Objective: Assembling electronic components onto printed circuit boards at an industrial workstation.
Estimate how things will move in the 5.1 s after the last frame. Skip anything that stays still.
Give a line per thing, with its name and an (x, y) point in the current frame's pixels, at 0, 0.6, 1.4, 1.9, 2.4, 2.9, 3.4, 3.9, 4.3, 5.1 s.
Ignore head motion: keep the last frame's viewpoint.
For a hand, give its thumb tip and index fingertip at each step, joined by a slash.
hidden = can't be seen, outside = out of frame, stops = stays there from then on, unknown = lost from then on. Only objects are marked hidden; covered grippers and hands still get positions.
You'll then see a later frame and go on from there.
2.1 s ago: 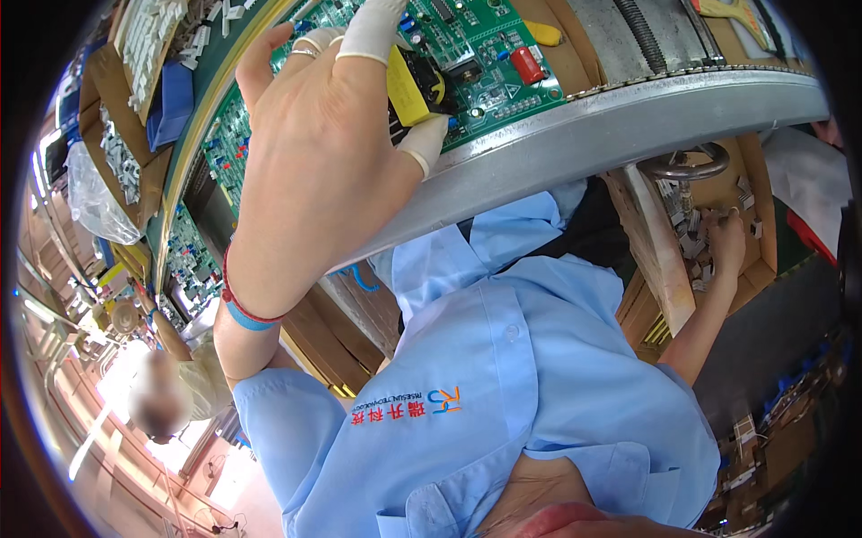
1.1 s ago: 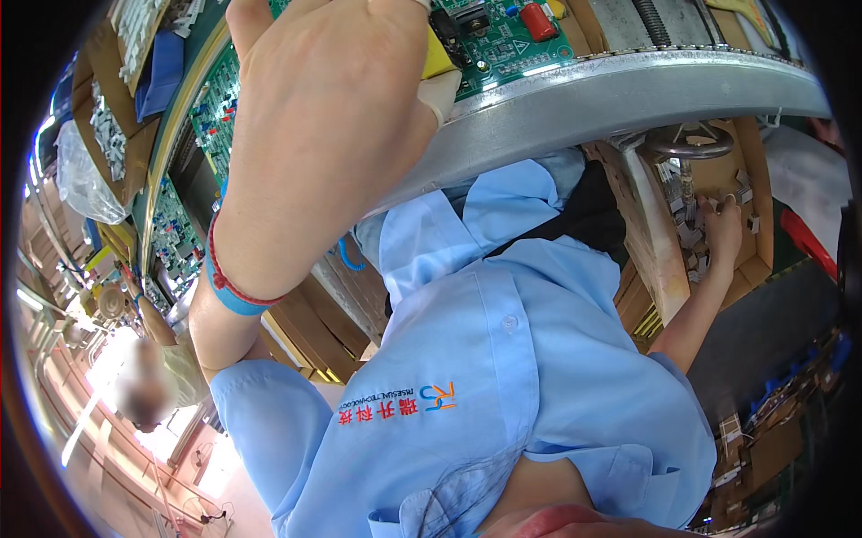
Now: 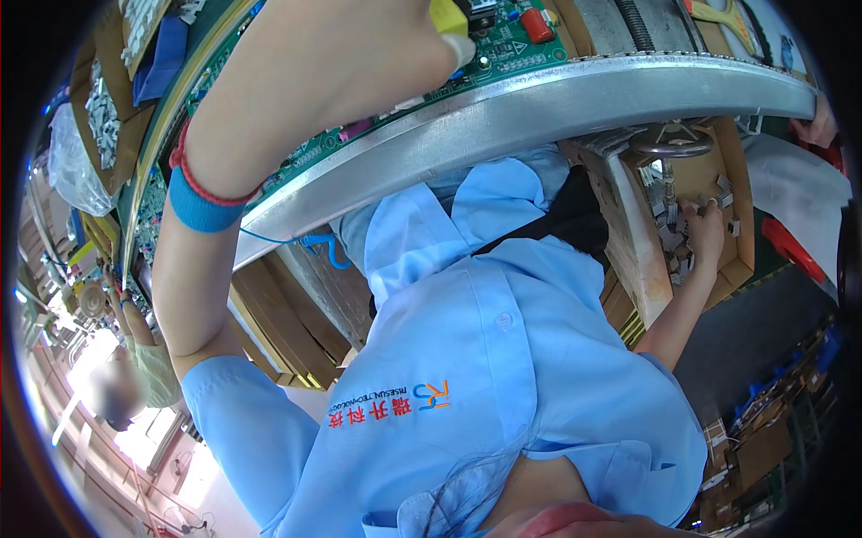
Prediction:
yellow transformer: (455, 16) (476, 49) (477, 38) (468, 42) (479, 43) (485, 47) (519, 68) (516, 52) (524, 41) (499, 30)
left hand: (435, 44)/(406, 27) (374, 55)/(371, 61) (439, 184)/(427, 143) (439, 188)/(429, 148) (435, 193)/(429, 153) (408, 192)/(418, 165) (400, 202)/(419, 167) (394, 218)/(422, 183) (400, 204)/(420, 184) (396, 185)/(407, 151)
right hand: (687, 203)/(705, 203) (701, 204)/(717, 204) (527, 70)/outside (523, 79)/(443, 2) (529, 71)/outside (524, 83)/(483, 11) (550, 114)/(514, 30) (542, 85)/(514, 16) (539, 86)/(525, 2) (551, 81)/outside

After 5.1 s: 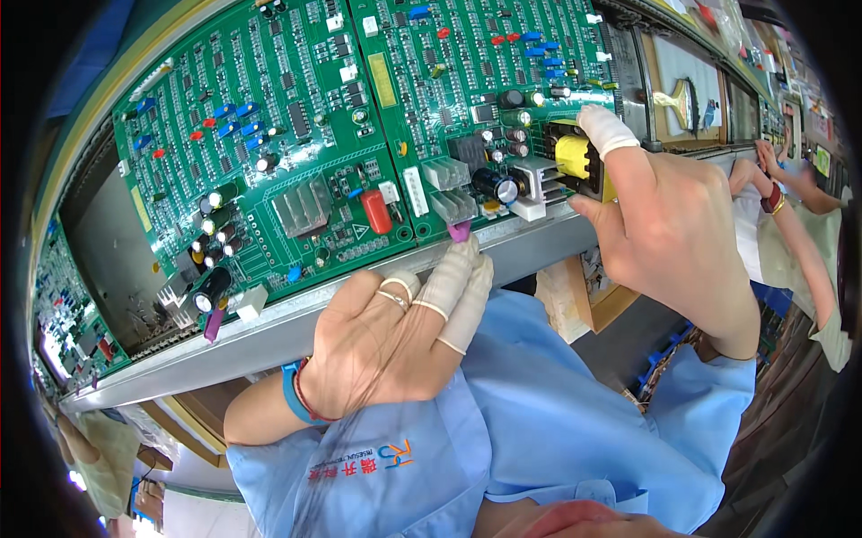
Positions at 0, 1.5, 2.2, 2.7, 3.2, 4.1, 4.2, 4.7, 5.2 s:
yellow transformer: (580, 159) (575, 181) (592, 186) (589, 170) (602, 154) stops
left hand: (437, 287)/(468, 259) (426, 296)/(444, 269) (422, 316)/(450, 282) (429, 295)/(457, 265) unknown
right hand: (595, 205)/(584, 116) (596, 235)/(591, 154) (591, 233)/(598, 156) (604, 215)/(595, 122) (640, 202)/(668, 121) (664, 186)/(681, 156) (656, 182)/(670, 153) (684, 205)/(688, 203) (625, 217)/(628, 204)

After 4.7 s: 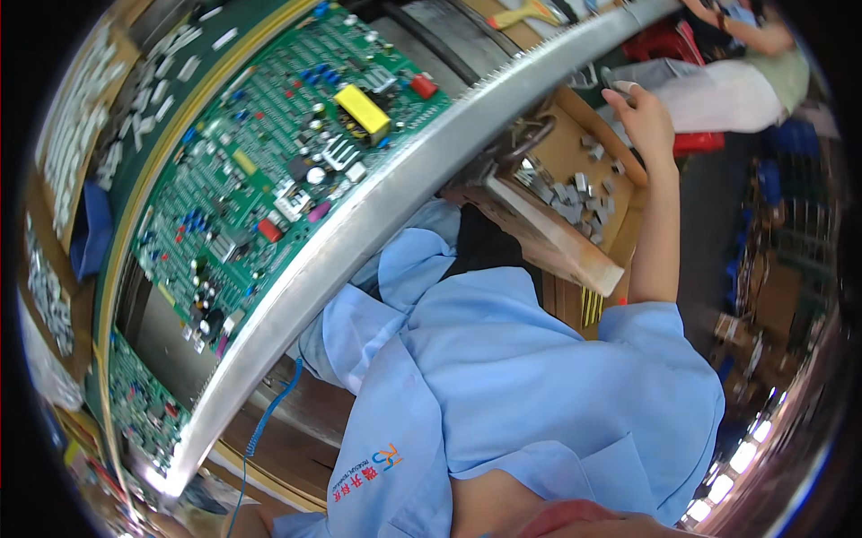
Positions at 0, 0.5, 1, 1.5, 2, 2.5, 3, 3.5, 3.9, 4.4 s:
finned aluminum heat sink: hidden hidden (631, 102) (260, 263) (226, 303) (229, 292) (232, 287) (238, 275) stops
left hand: outside outside (196, 448)/(172, 441) (221, 418)/(204, 414) (220, 409)/(201, 412) (218, 405)/(199, 407) (218, 393)/(200, 396) (297, 494)/(302, 501) (357, 499)/(353, 500) (320, 493)/(326, 491)
right hand: (607, 93)/(617, 90) (595, 148)/(590, 134) (634, 112)/(619, 68) (298, 268)/(230, 226) (251, 288)/(210, 288) (253, 277)/(213, 280) (249, 260)/(219, 276) (242, 260)/(210, 274) (229, 247)/(195, 252) (240, 176)/(204, 176)

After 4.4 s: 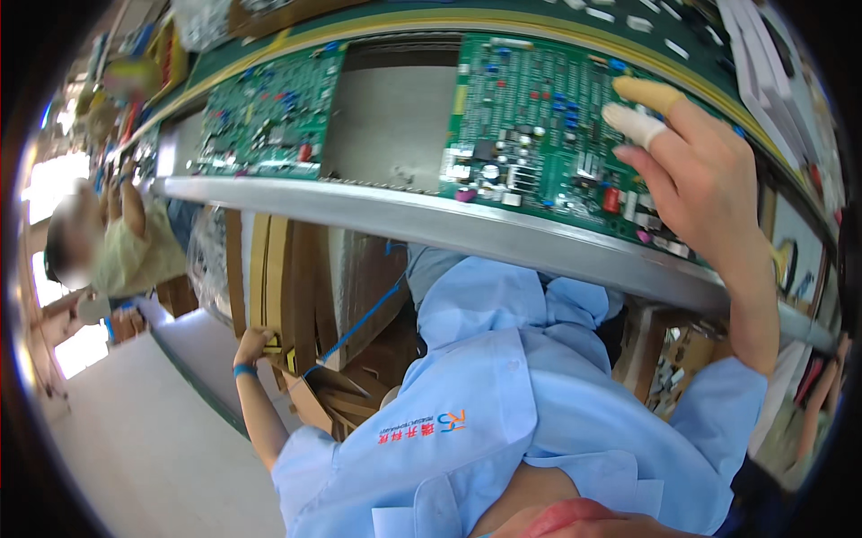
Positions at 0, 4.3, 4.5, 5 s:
yellow transformer: (272, 343) (810, 282) stops
green circuit board: (680, 182) (680, 182) (680, 182) (713, 181)
green circuit board: (536, 130) (536, 130) (536, 130) (574, 125)
left hand: (270, 329)/(275, 333) (460, 72)/(427, 9) (433, 80)/(427, 76) (457, 81)/(462, 97)

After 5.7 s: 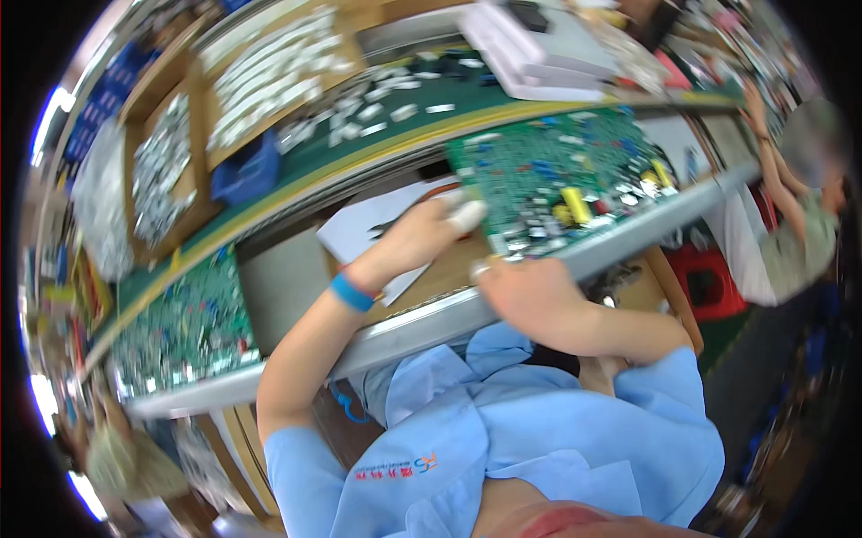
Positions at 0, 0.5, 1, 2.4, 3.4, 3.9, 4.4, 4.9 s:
green circuit board: (624, 156) (667, 143) stops
green circuit board: (528, 186) (626, 154) stops
green circuit board: (202, 320) (202, 320) (227, 310) (443, 224) stops
green circuit board: (140, 352) (140, 352) (157, 343) (313, 268) (324, 269) stops
short white connector: hidden hidden hidden hidden hidden (360, 276) (398, 280) (396, 273)
long white connector: hidden hidden hidden hidden (348, 102) (436, 255) (438, 191) (438, 183)
left hand: (482, 211)/(483, 205) (307, 254)/(293, 222) (177, 305)/(165, 309) (372, 252)/(331, 218) (342, 134)/(333, 133) (361, 284)/(359, 275) (402, 285)/(395, 308) (396, 278)/(389, 305)
right hand: (498, 288)/(499, 285) (623, 203)/(610, 196) (655, 185)/(650, 182) (392, 95)/(381, 92) (357, 100)/(352, 94) (444, 258)/(436, 251) (446, 197)/(437, 188) (445, 188)/(435, 177)

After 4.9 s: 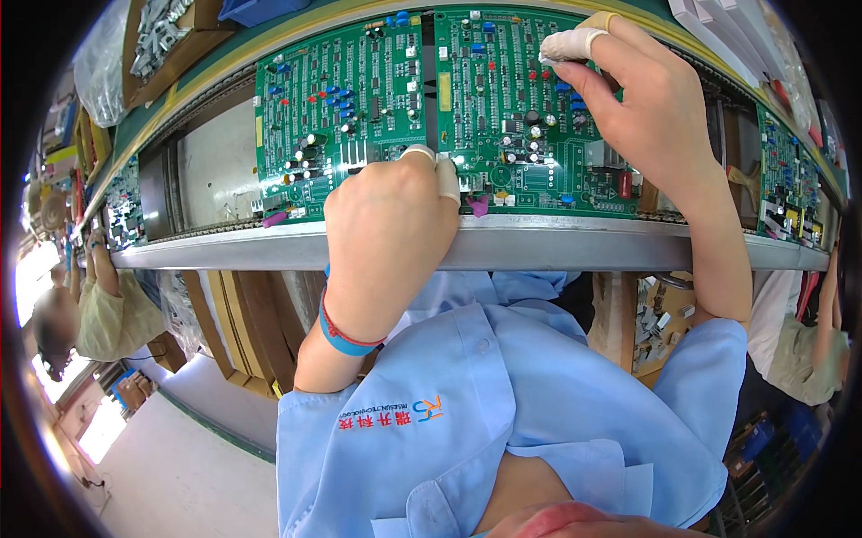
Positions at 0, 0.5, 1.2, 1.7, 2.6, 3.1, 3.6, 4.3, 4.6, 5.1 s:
long white connector: (548, 56) (500, 7) (493, 12) (507, 17) (507, 17) hidden hidden hidden hidden hidden
short white connector: hidden hidden hidden hidden (238, 54) (229, 125) (229, 175) (279, 185) stops
long white connector: hidden hidden hidden hidden hidden (298, 42) (281, 45) (284, 40) (285, 38) (288, 34)
left hand: (439, 163)/(418, 197) (445, 167)/(422, 187) (438, 203)/(415, 215) outside (244, 34)/(240, 27) (218, 158)/(216, 131) (225, 180)/(229, 154) (275, 188)/(263, 194) (258, 176)/(254, 186) (162, 96)/(168, 91)
right hand: (562, 68)/(553, 47) (517, 7)/(517, 6) (495, 6)/(485, 4) outside outside (302, 39)/(304, 37) (305, 34)/(293, 32) stops

